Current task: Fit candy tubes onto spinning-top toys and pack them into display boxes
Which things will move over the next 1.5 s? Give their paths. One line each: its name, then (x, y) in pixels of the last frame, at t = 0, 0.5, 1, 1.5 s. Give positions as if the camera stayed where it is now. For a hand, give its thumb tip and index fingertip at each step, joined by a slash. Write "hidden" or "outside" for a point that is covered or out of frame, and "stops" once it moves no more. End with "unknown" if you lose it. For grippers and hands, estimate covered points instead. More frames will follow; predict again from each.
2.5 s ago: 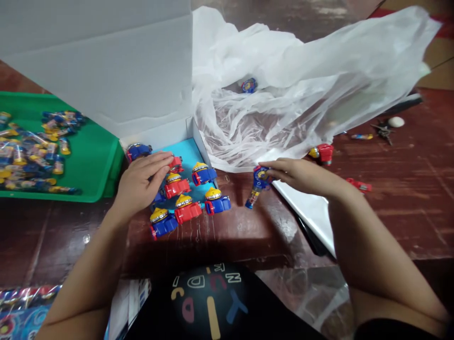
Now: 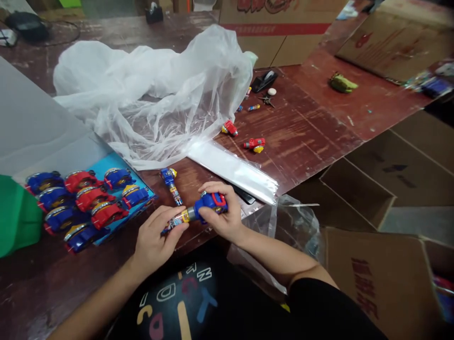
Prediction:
blue spinning-top toy with yellow cap: (210, 204) (209, 196) (211, 199) (218, 222)
candy tube with yellow end: (180, 218) (186, 208) (187, 210) (186, 229)
left hand: (183, 223)/(186, 210) (189, 206)/(190, 215) (192, 214)/(192, 203) (195, 230)/(195, 241)
right hand: (198, 212)/(206, 192) (215, 212)/(207, 190) (207, 213)/(205, 185) (211, 228)/(201, 211)

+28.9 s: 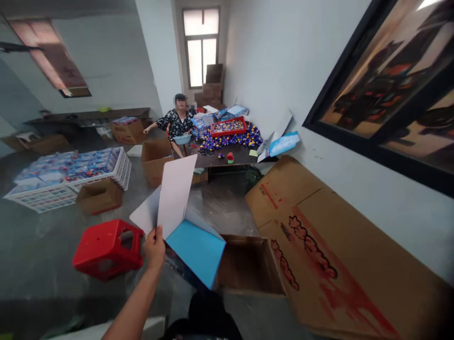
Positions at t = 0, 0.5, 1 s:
empty blue display box with white lid: (183, 236) (181, 173) (187, 149)
left hand: (159, 229)/(160, 231) (168, 165)/(167, 173) (177, 142)/(174, 148)

